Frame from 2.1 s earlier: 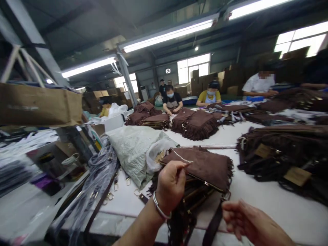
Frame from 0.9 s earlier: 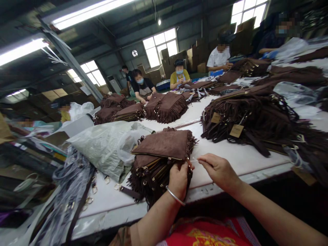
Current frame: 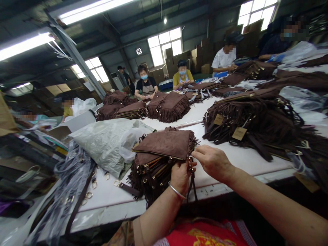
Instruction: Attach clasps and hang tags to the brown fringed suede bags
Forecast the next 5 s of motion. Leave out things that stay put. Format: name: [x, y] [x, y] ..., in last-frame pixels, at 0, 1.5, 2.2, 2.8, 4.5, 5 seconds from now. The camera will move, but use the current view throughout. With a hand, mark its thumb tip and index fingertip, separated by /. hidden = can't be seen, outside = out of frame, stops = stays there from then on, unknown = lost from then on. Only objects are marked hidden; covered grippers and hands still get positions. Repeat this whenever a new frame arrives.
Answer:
brown fringed suede bag: [167, 144] [166, 146] [166, 146] [166, 146] [175, 106] [196, 109]
kraft hang tag with string: [192, 159] [200, 182] [190, 169] [191, 168] [209, 118] hidden
left hand: [189, 158]/[190, 157] [181, 176]/[182, 179] [187, 174]/[187, 180] [180, 174]/[182, 180] unknown
right hand: [198, 156]/[197, 159] [196, 175]/[193, 173] [189, 175]/[192, 185] [191, 174]/[193, 181] [191, 91]/[190, 93] unknown

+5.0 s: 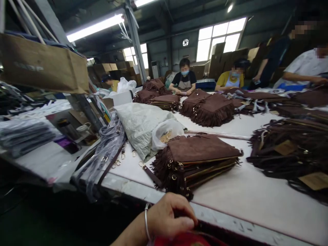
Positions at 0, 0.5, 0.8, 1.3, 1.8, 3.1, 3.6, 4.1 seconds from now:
brown fringed suede bag: [199, 148] [199, 148] [199, 148] [200, 153] [206, 153] hidden hidden hidden
brown strap with metal clasp: [152, 176] [153, 179] [153, 181] [153, 184] [152, 182] hidden [149, 179] [149, 179]
left hand: [194, 223]/[198, 222] [155, 177]/[158, 173] [146, 180]/[155, 173] [147, 177]/[153, 175] [146, 175]/[153, 170] unknown

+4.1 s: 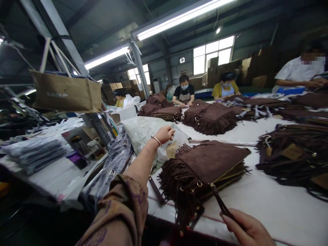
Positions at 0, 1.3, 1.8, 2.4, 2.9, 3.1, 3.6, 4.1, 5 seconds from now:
kraft hang tag with string: [172, 145] [203, 191] [220, 196] [218, 210] [219, 229] [217, 227] [217, 215] [227, 236] [227, 231]
left hand: [174, 130]/[173, 134] [196, 192]/[197, 186] [214, 188]/[215, 197] [209, 189]/[214, 197] [210, 191]/[211, 186] [211, 188]/[213, 193] [206, 195]/[204, 199] [212, 209]/[212, 216] [215, 212]/[213, 220]

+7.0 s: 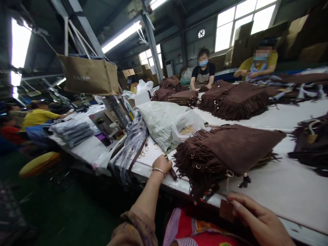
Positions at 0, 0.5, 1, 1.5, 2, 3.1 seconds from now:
brown strap with metal clasp: [173, 173] [231, 203] [259, 214] [254, 196] [249, 197] [235, 174]
left hand: [171, 160]/[167, 161] [234, 220]/[225, 221] [270, 205]/[266, 213] [250, 186]/[249, 196] [244, 183]/[241, 195] [234, 173]/[232, 177]
right hand: [234, 204]/[228, 201] [238, 187]/[226, 183] [255, 207]/[248, 179] [265, 200]/[258, 203] [254, 199]/[243, 188] [240, 179]/[237, 164]

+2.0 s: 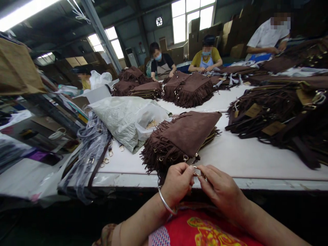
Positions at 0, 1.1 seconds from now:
brown strap with metal clasp: [200, 174] [188, 158]
left hand: [194, 166]/[193, 177] [186, 159]/[184, 164]
right hand: [201, 177]/[193, 170] [191, 163]/[187, 151]

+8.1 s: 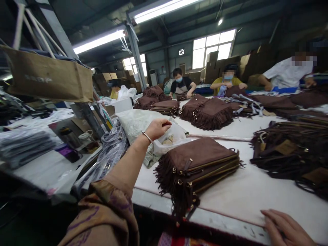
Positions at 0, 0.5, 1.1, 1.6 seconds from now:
kraft hang tag with string: [170, 134] [221, 172] [216, 192] [221, 187]
left hand: [170, 126]/[172, 125] [221, 154]/[225, 147] [174, 173]/[173, 167] [196, 184]/[200, 180]
right hand: [266, 222]/[262, 212] [217, 158]/[206, 150] [214, 195]/[213, 199] [224, 191]/[219, 184]

